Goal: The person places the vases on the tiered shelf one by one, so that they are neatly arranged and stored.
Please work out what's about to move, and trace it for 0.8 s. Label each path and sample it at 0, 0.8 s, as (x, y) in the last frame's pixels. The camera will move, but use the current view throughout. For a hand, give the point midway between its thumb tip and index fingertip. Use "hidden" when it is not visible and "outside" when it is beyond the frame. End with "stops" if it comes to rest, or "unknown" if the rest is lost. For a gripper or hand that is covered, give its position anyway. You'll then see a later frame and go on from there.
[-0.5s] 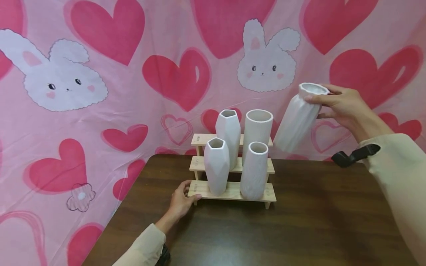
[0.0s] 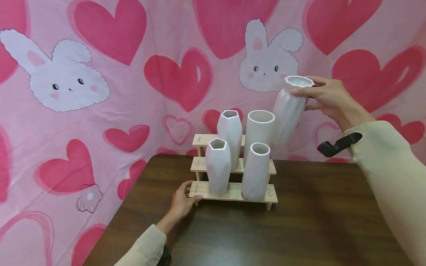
white ribbed ceramic vase: (290, 111) (270, 104)
right hand: (296, 81) (272, 80)

